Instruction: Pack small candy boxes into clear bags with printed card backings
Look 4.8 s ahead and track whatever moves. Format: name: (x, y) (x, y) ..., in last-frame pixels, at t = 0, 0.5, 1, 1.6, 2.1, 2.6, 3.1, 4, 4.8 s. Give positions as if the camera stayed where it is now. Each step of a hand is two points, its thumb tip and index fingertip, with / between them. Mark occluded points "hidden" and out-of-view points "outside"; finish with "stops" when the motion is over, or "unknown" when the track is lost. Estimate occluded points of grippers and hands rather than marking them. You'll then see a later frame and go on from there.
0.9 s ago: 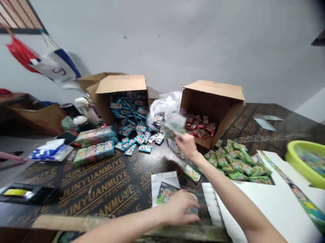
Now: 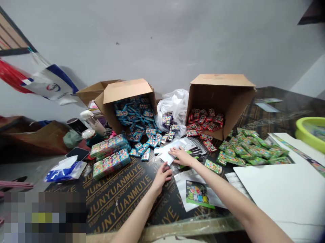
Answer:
clear bag with printed card: hidden (174, 145) (141, 196) (164, 209) (159, 220) (161, 214) (156, 201) (163, 201) (160, 201)
left hand: (172, 169)/(168, 163) (140, 161)/(145, 156) (150, 195)/(149, 181) (162, 195)/(172, 189) unknown
right hand: (175, 162)/(168, 152) (180, 138)/(179, 132) (151, 190)/(152, 188) (162, 183)/(173, 167) (163, 198)/(170, 191) (167, 191)/(166, 174) (161, 194)/(159, 187) (172, 174)/(172, 178) (166, 181)/(166, 180)

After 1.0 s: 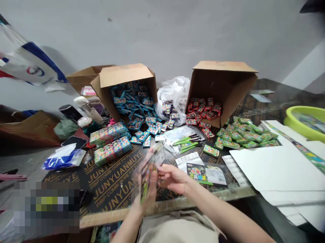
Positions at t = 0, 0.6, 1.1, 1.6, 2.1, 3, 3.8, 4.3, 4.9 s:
clear bag with printed card: (149, 175) (171, 185) (167, 194) (169, 189) (163, 179) (170, 178) (168, 178) (169, 181) (140, 174)
left hand: (157, 173)/(155, 162) (168, 174)/(177, 168) unknown
right hand: (158, 169)/(158, 169) (168, 163)/(177, 149) (169, 176)/(176, 170) (173, 170)/(171, 156) (167, 172)/(164, 168) (178, 155)/(177, 159) (172, 161)/(172, 161) (170, 152)/(168, 146) (161, 141)/(159, 133)

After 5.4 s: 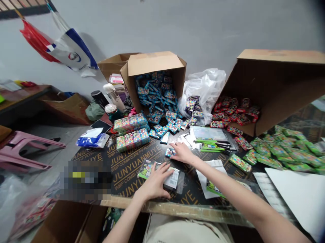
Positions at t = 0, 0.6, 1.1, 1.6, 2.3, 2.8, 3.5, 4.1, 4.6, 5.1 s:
clear bag with printed card: (161, 176) (144, 180) (154, 171) (156, 167) (161, 162) (158, 166) (156, 167) (169, 165) (170, 164) (170, 168)
blue candy box: (170, 153) (175, 152) (176, 164) (179, 168) hidden hidden hidden hidden hidden hidden
purple candy box: hidden hidden (186, 124) (186, 124) (186, 124) (187, 119) (178, 156) (190, 162) hidden hidden
red candy box: (243, 143) (243, 143) (243, 143) (243, 143) (243, 143) (243, 143) (243, 143) (243, 143) (247, 140) (199, 172)
left hand: (169, 191)/(173, 170) (161, 184)/(166, 165) (168, 177)/(166, 150) (169, 175)/(165, 147) (172, 169)/(164, 144) (173, 172)/(172, 149) (177, 154)/(176, 157) (174, 173)/(174, 149) (179, 172)/(180, 150) (197, 164)/(196, 167)
right hand: (171, 159)/(169, 147) (176, 161)/(174, 143) (182, 175)/(171, 153) (187, 177)/(175, 153) (179, 160)/(176, 143) (185, 124)/(188, 111) (184, 166)/(181, 144) (190, 175)/(188, 151) (239, 143)/(243, 132) (210, 169)/(198, 155)

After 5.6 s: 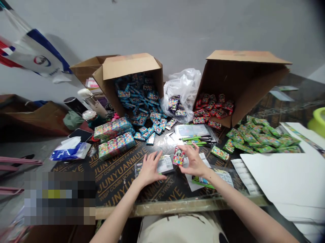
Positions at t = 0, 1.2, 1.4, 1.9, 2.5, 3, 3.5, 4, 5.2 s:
clear bag with printed card: (154, 167) (154, 168) (156, 167) (154, 172) (156, 183) (157, 177) (171, 188) (174, 194) (179, 196)
red candy box: (178, 156) (176, 164) (176, 162) hidden hidden hidden hidden hidden hidden
green candy box: (220, 153) (220, 153) (220, 153) (219, 152) (179, 177) (179, 172) (165, 158) hidden hidden
left hand: (167, 175)/(164, 153) (162, 177)/(159, 152) (163, 177)/(159, 151) (165, 176)/(165, 158) (182, 187)/(179, 188) (165, 191)/(162, 162) (164, 177)/(163, 166) (166, 177)/(167, 169) (175, 179)/(175, 179)
right hand: (181, 166)/(177, 148) (178, 176)/(175, 151) (177, 177)/(178, 148) (220, 155)/(221, 142) (186, 198)/(183, 169) (183, 185)/(179, 162) (177, 161)/(181, 147) (181, 169)/(179, 161) (186, 176)/(184, 173)

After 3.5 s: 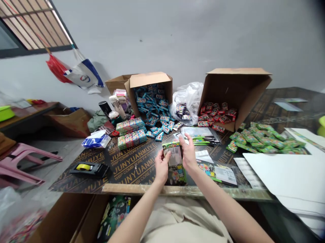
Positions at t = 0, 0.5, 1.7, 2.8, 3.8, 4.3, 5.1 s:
clear bag with printed card: (175, 163) (177, 165) (181, 163) (178, 162) (177, 163) (170, 161) (152, 172)
left hand: (170, 152)/(170, 148) (171, 149)/(172, 146) (178, 151)/(178, 153) (172, 151)/(180, 148) (173, 152)/(173, 154) (163, 151)/(166, 146) (167, 178)/(169, 167)
right hand: (180, 140)/(184, 134) (183, 148)/(182, 143) (187, 151)/(186, 149) (191, 153)/(191, 153) (173, 149)/(177, 150) (183, 145)/(182, 143) unknown

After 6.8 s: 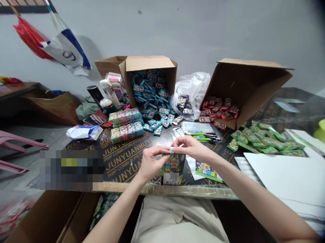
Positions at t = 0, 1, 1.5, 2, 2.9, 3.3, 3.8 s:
clear bag with printed card: (173, 167) (122, 132) (125, 131) stops
clear bag with printed card: hidden hidden hidden (166, 165) (168, 181) (164, 155) (174, 156)
left hand: (169, 156)/(172, 155) (135, 131)/(136, 126) (162, 143)/(157, 130) (172, 171)/(179, 155) (167, 170)/(181, 168) (171, 167)/(164, 147) (177, 169)/(173, 153)
right hand: (172, 150)/(176, 152) (192, 134)/(195, 127) unknown

